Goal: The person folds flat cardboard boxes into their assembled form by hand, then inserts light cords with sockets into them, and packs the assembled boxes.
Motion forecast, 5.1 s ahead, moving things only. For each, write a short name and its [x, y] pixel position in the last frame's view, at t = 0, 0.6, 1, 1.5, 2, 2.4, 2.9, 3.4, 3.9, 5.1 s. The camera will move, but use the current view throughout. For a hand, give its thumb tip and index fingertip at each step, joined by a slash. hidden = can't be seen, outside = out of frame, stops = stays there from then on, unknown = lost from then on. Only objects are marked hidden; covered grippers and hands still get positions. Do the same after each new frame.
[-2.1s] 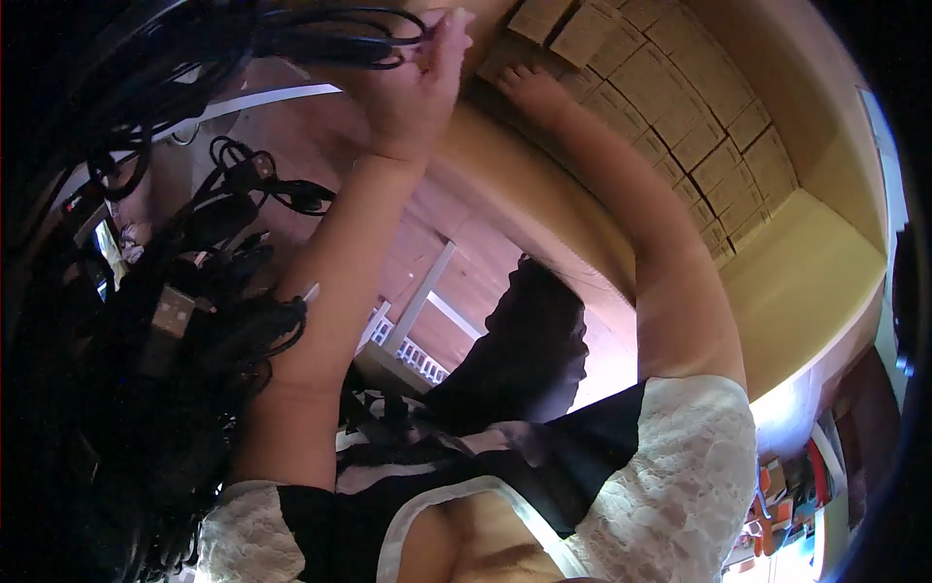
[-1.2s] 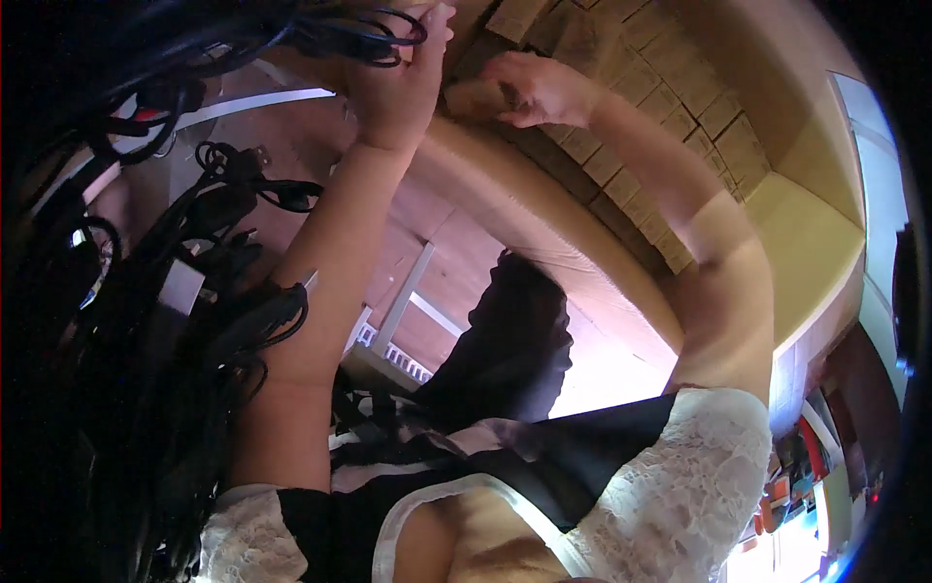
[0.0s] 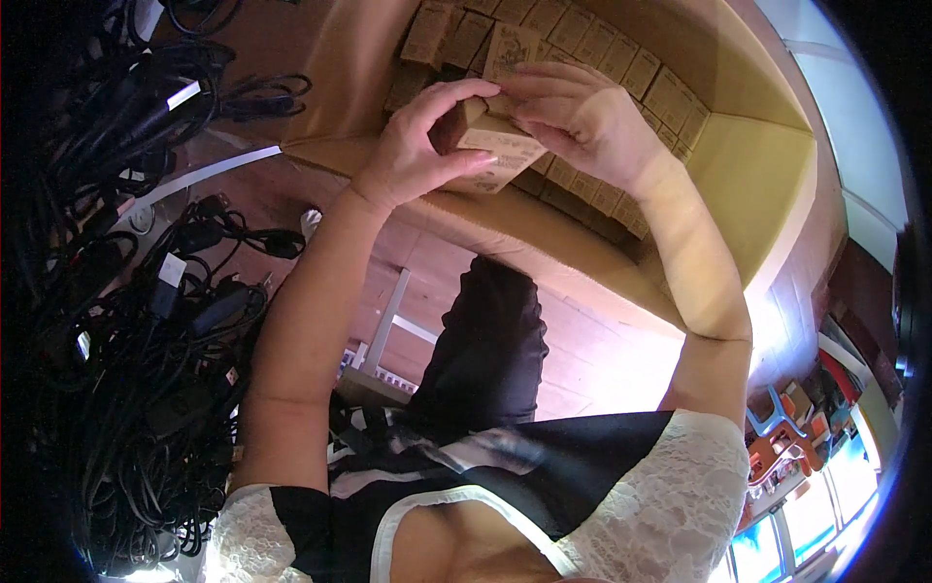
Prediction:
small brown printed box: [488, 146] [600, 111] [542, 155] [539, 153] [548, 156] [547, 164] [541, 157] [527, 163] [433, 145] [387, 130]
small brown printed box: [430, 34] [430, 34] [430, 34] [430, 34] [430, 34] [430, 34] [407, 59] [403, 83] stops
small brown printed box: [409, 87] [409, 87] [409, 81] [403, 88] [429, 95] [418, 60] [429, 34] stops
left hand: [485, 155]/[486, 84] [367, 63]/[371, 49] [404, 105]/[397, 102] [406, 108]/[382, 89] [433, 118]/[413, 92] [436, 64]/[417, 73] [417, 81]/[388, 52] [379, 130]/[382, 107] [453, 89]/[447, 85] [284, 420]/[295, 402]
right hand: [534, 127]/[516, 108] [626, 86]/[633, 76] [549, 132]/[553, 118] [552, 137]/[553, 122] [551, 150]/[556, 128] [550, 155]/[555, 135] [545, 149]/[551, 126] [530, 168]/[531, 140] [460, 173]/[451, 159] [392, 139]/[383, 128]

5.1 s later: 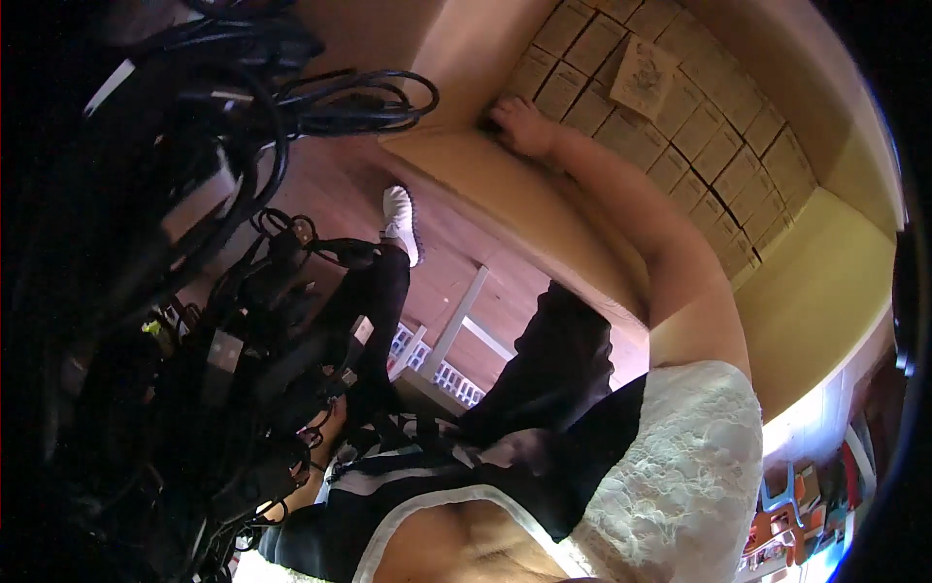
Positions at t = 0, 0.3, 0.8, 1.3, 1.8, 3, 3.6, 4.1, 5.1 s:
small brown printed box: [498, 122] [518, 135] [515, 128] [515, 128] [515, 128] [515, 128] [515, 128] hidden hidden
small brown printed box: [642, 77] [642, 77] [642, 77] [676, 117] [694, 290] [693, 288] [706, 287] hidden hidden
left hand: [332, 394]/[348, 380] [333, 389]/[348, 377] [332, 385]/[342, 374] [335, 377]/[346, 368] [332, 370]/[344, 360] [329, 367]/[341, 360] [332, 366]/[342, 358] [372, 395]/[374, 375] [173, 400]/[173, 390]
right hand: [502, 134]/[493, 119] [539, 135]/[548, 125] [541, 154]/[546, 146] [679, 126]/[700, 108] [699, 304]/[710, 286] [693, 285]/[701, 270] [718, 281]/[722, 281] [537, 431]/[527, 426] [167, 388]/[150, 361]

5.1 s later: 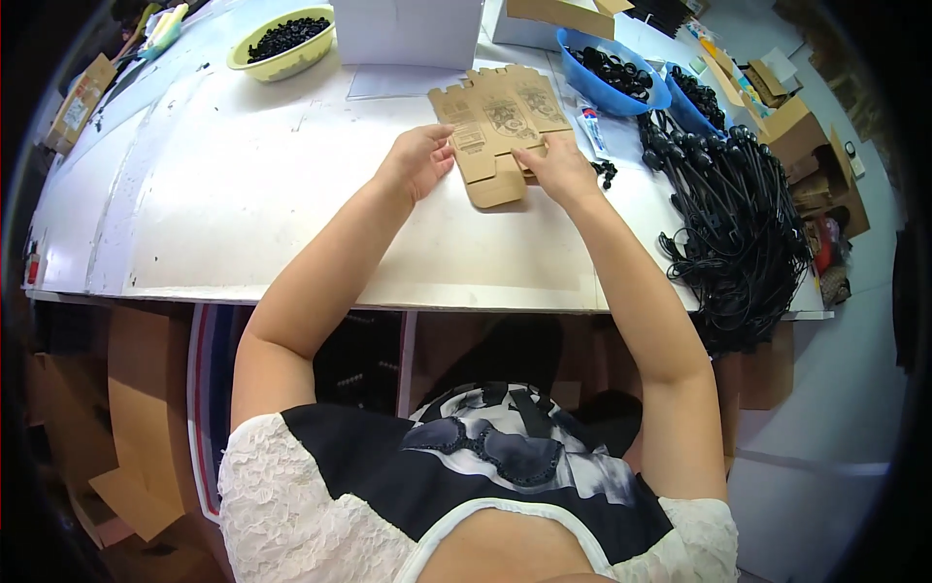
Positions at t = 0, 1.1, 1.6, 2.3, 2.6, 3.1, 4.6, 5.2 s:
foldable brown cardboard box: [484, 137] [544, 440] [493, 453] [509, 374] [557, 353] [536, 337] [577, 364] [567, 360]
left hand: [448, 125]/[456, 129] [524, 513]/[592, 346] [488, 532]/[533, 317] [517, 404]/[542, 304] [538, 391]/[568, 249] [501, 392]/[544, 217] [546, 399]/[570, 333] [547, 386]/[553, 335]
right hand: [520, 151]/[546, 138] [589, 397]/[612, 376] [540, 399]/[561, 382] [572, 368]/[579, 333] [597, 328]/[623, 263] [563, 349]/[556, 299] [607, 355]/[622, 301] [598, 332]/[581, 327]

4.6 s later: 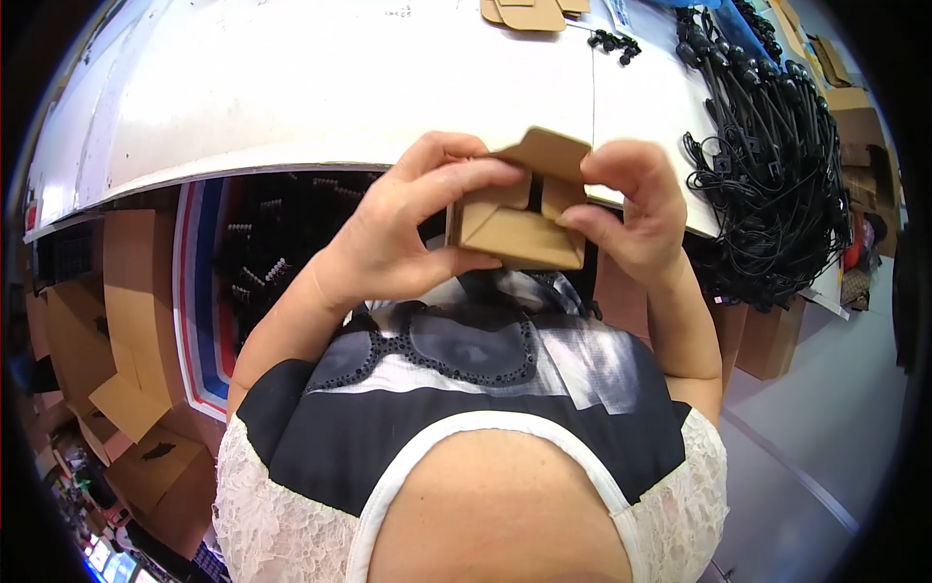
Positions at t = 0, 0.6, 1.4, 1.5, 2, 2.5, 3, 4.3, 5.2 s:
foldable brown cardboard box: [518, 211] [503, 205] [491, 188] [500, 184] [485, 182] [462, 152] [451, 168] [536, 175] [488, 94]
left hand: [480, 254]/[509, 168] [483, 237]/[489, 169] [491, 222]/[491, 168] [493, 219]/[493, 171] [489, 221]/[496, 182] [494, 207]/[494, 120] [497, 214]/[501, 136] [459, 141]/[442, 63] [443, 129]/[440, 68]
right hand: [563, 213]/[586, 143] [556, 182]/[526, 164] [548, 155]/[544, 139] [533, 137]/[535, 119] [542, 161]/[539, 152] [533, 221]/[515, 150] [552, 206]/[527, 149] [530, 105]/[491, 129] [525, 134]/[495, 104]

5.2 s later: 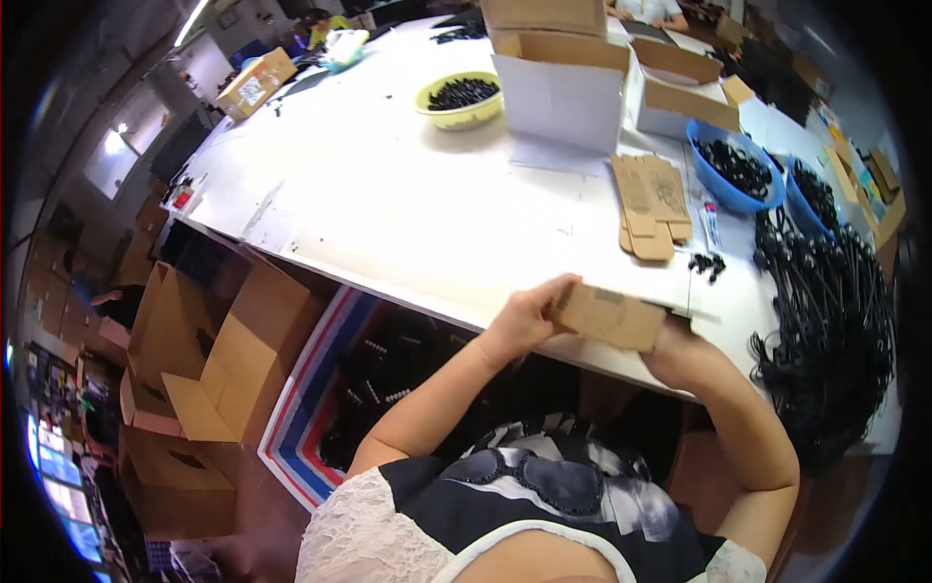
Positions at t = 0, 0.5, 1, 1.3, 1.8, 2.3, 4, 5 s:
foldable brown cardboard box: [609, 316] [587, 321] [632, 334] [633, 336] [624, 335] [580, 295] [489, 172] [489, 172]
black gooseneck lamp with cord: hidden hidden hidden hidden hidden hidden [737, 317] [750, 294]
left hand: [573, 327]/[578, 280] [561, 309]/[557, 259] [582, 311]/[589, 269] [581, 314]/[590, 276] [577, 319]/[599, 270] [561, 303]/[578, 259] [647, 350]/[675, 327] [547, 322]/[552, 328]
right hand: [628, 339]/[611, 315] [633, 289]/[595, 280] unknown

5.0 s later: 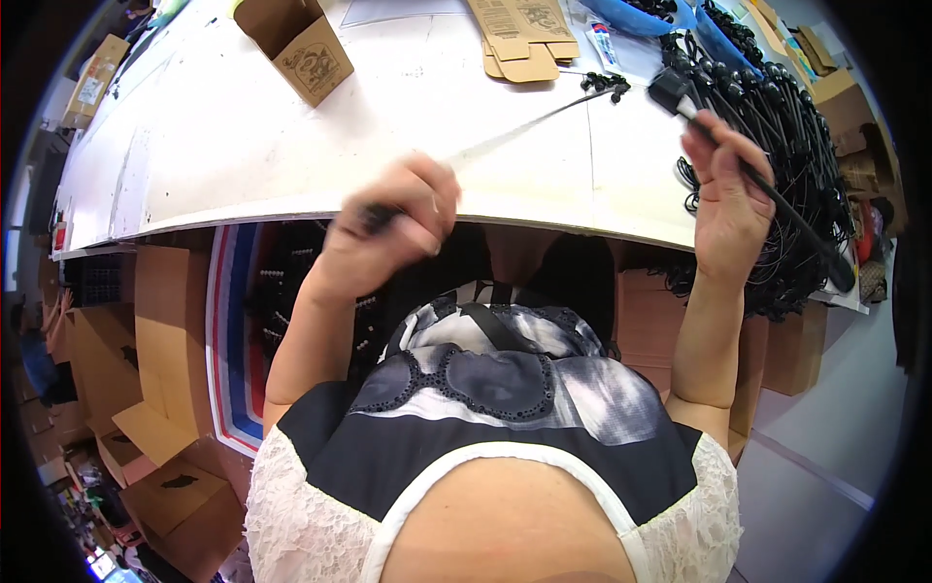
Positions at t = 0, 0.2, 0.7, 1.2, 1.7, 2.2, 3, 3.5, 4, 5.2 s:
foldable brown cardboard box: [303, 52] [303, 52] [303, 52] [303, 52] [303, 52] [303, 52] [422, 73] [452, 134] [453, 111] [455, 101]
black gooseneck lamp with cord: [699, 124] [624, 143] [523, 142] [498, 189] [497, 150] [502, 173] [627, 103] [449, 26] [452, 91] [434, 104]
left hand: [407, 209]/[422, 213] [365, 124]/[414, 123] [442, 91]/[485, 88] [452, 88]/[485, 112] [442, 129]/[514, 132] [562, 225]/[528, 147] [402, 136]/[431, 39] [403, 177]/[466, 99] [454, 159]/[423, 76] [442, 155]/[391, 89]
right hand: [735, 162]/[723, 134] [651, 186]/[653, 167] [624, 212]/[598, 167] [530, 277]/[531, 250] [496, 170]/[508, 172] [562, 156]/[503, 176] [665, 59]/[645, 61] [405, 89]/[410, 66] [461, 92]/[452, 70] [481, 95]/[477, 86]

